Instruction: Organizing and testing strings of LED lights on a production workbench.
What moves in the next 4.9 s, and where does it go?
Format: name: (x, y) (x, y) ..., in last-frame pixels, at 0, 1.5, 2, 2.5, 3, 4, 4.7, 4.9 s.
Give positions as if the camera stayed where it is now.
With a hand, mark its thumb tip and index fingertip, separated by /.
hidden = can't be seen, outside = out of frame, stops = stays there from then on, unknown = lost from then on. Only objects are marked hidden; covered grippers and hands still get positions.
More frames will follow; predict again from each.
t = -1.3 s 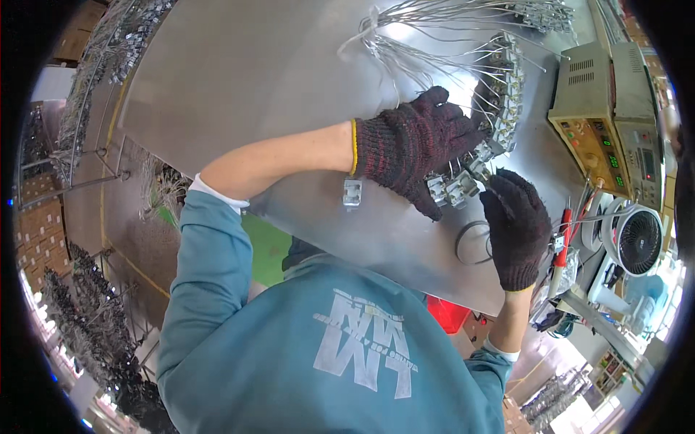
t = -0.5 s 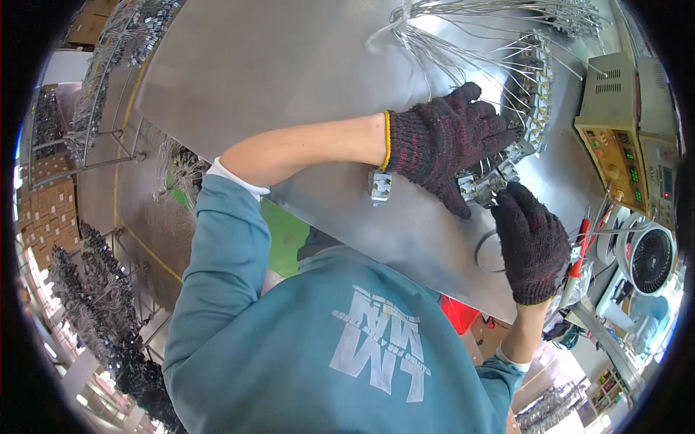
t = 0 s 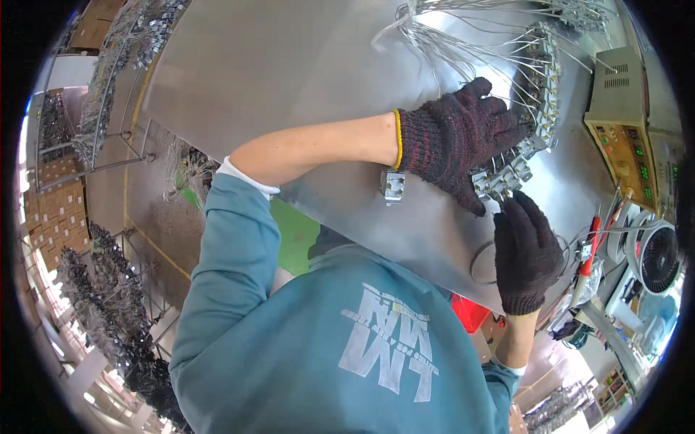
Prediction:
large bundle of wired metal LED modules: (521, 87) (521, 87) (521, 87) (521, 87) (521, 87) (521, 87) (534, 85) (528, 102)
black test plug with cord: (508, 202) (508, 194) (510, 206) (519, 188) (500, 190) hidden hidden hidden
left hand: (472, 210)/(522, 130) (405, 192)/(503, 163) (468, 200)/(533, 159) (486, 190)/(529, 150) (478, 191)/(518, 153) (489, 185)/(540, 157) (497, 91)/(499, 58) (492, 95)/(496, 76)
right hand: (504, 221)/(510, 204) (501, 213)/(504, 194) (506, 214)/(507, 201) (511, 206)/(516, 191) (497, 212)/(498, 193) (556, 209)/(559, 193) (576, 170)/(580, 157) (579, 152)/(584, 137)

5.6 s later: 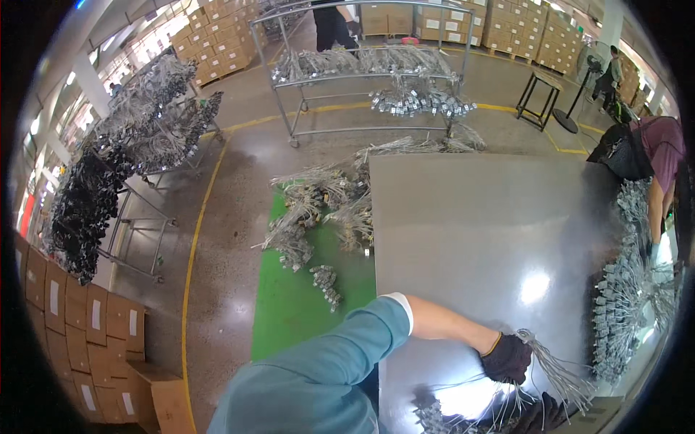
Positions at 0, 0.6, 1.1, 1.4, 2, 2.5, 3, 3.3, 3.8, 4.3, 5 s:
large bundle of wired metal LED modules: (505, 396) (498, 400) (481, 401) (479, 403) (542, 390) (605, 328) (605, 328) (605, 328) (605, 328) hidden hidden
left hand: (506, 379)/(508, 376) (505, 384)/(505, 379) (504, 390)/(516, 388) (502, 408)/(523, 407) (528, 316)/(540, 313) (517, 309)/(526, 305) (511, 302)/(517, 296) (503, 313)/(510, 308) (475, 340)/(491, 333) (379, 243)/(391, 231) (330, 291)/(320, 280)
right hand: (527, 412)/(539, 399) (524, 414)/(535, 405) (508, 374)/(533, 348) (490, 382)/(515, 352) (618, 365)/(607, 360) (525, 357)/(537, 350) (504, 342)/(504, 339) (491, 341)/(491, 336) (475, 354)/(478, 351) (472, 329)/(471, 322) (415, 250)/(411, 241)

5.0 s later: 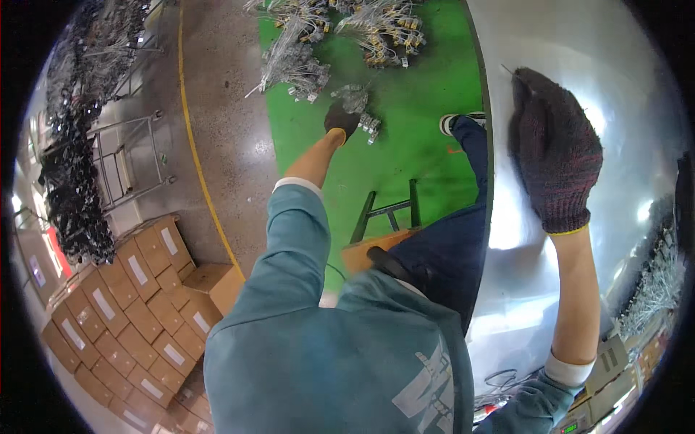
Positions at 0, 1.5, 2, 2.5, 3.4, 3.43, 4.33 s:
small bundle of wired metal LED modules: (356, 109) (357, 113) outside (555, 334) (590, 266) (591, 268) (567, 262)
left hand: (357, 112)/(341, 99) (351, 120)/(355, 114) outside (564, 356)/(578, 341) (515, 256)/(518, 252) (515, 255)/(519, 250) (481, 203)/(481, 190)
right hand: (536, 99)/(527, 76) (484, 138)/(482, 123) (481, 308)/(569, 296) (541, 297)/(580, 289) (542, 263)/(553, 251) (542, 270)/(556, 256) (513, 326)/(541, 304)

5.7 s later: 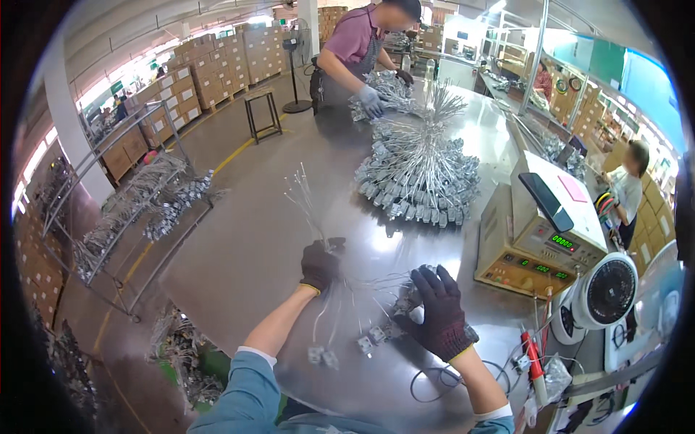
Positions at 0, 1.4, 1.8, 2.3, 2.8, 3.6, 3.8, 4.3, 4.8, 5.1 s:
small bundle of wired metal LED modules: (353, 298) (329, 315) (322, 310) (327, 322) (361, 328) (387, 325) (388, 329) (382, 331) stops
black test plug with cord: (469, 334) (469, 334) (469, 334) (469, 334) (469, 334) (483, 327) (474, 333) (471, 319) (451, 316) (449, 316)
left hand: (333, 253)/(340, 241) (333, 250)/(342, 243) (331, 250)/(335, 234) (337, 309)/(350, 298) (378, 315)/(397, 299) (386, 314)/(410, 302) (384, 314)/(412, 304) (381, 309)/(407, 302) stops
right hand: (403, 314)/(416, 273) (403, 305)/(410, 284) (389, 318)/(394, 297) (393, 314)/(392, 297) (421, 311)/(419, 289) (492, 328)/(499, 316) (480, 329)/(490, 316) (472, 317)/(478, 304) (457, 321)/(455, 306) (456, 321)/(456, 304)

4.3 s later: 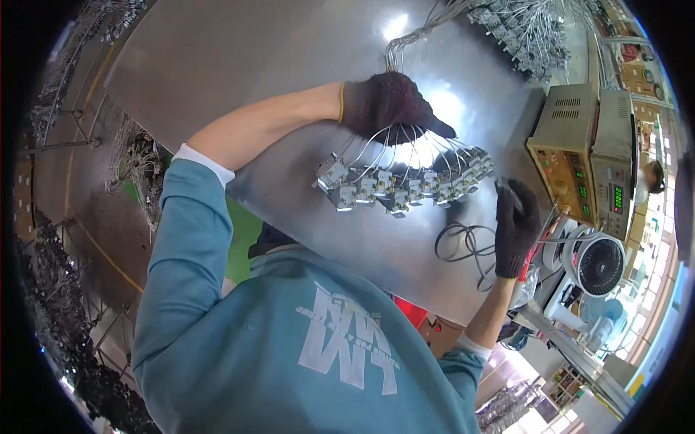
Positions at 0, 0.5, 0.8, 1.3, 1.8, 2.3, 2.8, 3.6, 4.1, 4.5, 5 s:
small bundle of wired metal LED modules: (402, 157) (400, 156) (401, 156) (401, 154) (402, 155) (403, 154) (390, 157) (386, 149) (392, 155) (390, 155) (386, 146)
black test plug with cord: (508, 197) (499, 186) (499, 185) (491, 185) (489, 186) (491, 183) (475, 182) (473, 176) (489, 189) (486, 192) (482, 194)
left hand: (409, 128)/(446, 134) (405, 127)/(448, 132) (407, 129)/(450, 133) (410, 131)/(450, 133) (407, 133)/(452, 135) (407, 134)/(455, 132) (393, 128)/(437, 128) (392, 128)/(437, 126) (400, 128)/(444, 126) (394, 128)/(441, 126) (379, 124)/(425, 116)
right hand: (505, 193)/(513, 182) (493, 189)/(501, 174) (493, 191)/(504, 173) (486, 194)/(492, 176) (482, 195)/(489, 178) (486, 193)/(492, 176) (471, 197)/(476, 179) (469, 194)/(474, 176) (484, 193)/(492, 180) (472, 191)/(477, 159) (458, 157)/(452, 138)

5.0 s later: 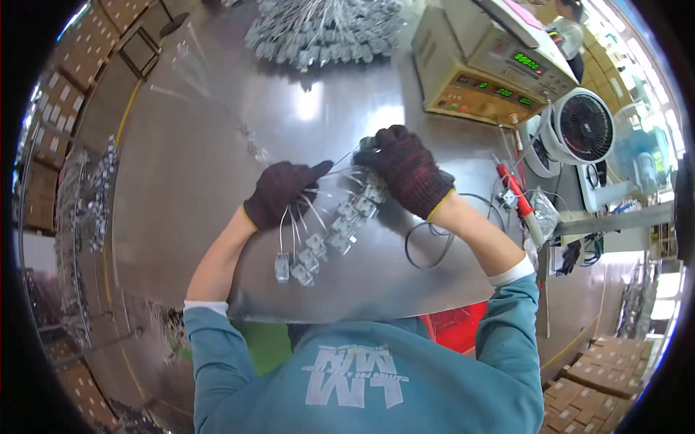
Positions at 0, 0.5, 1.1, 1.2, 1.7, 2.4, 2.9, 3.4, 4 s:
small bundle of wired metal LED modules: (320, 206) (312, 209) (327, 209) (328, 204) (333, 208) (335, 206) stops
black test plug with cord: (436, 173) (437, 177) (437, 177) (438, 179) (440, 175) (409, 174) (419, 171) (413, 174) (412, 184)
left hand: (308, 194)/(329, 163) (310, 198)/(323, 171) (324, 196)/(320, 186) (324, 193)/(320, 182) (323, 198)/(323, 186) (326, 189)/(321, 180) (327, 185)/(323, 175) (326, 190)/(322, 181) (327, 190)/(322, 181)
right hand: (378, 168)/(362, 159) (317, 162)/(300, 150) (430, 154)/(427, 136) (442, 170)/(441, 152) (430, 179)/(433, 171) (409, 178)/(400, 166) (411, 179)/(402, 164) (412, 184)/(401, 168) (411, 194)/(401, 181)

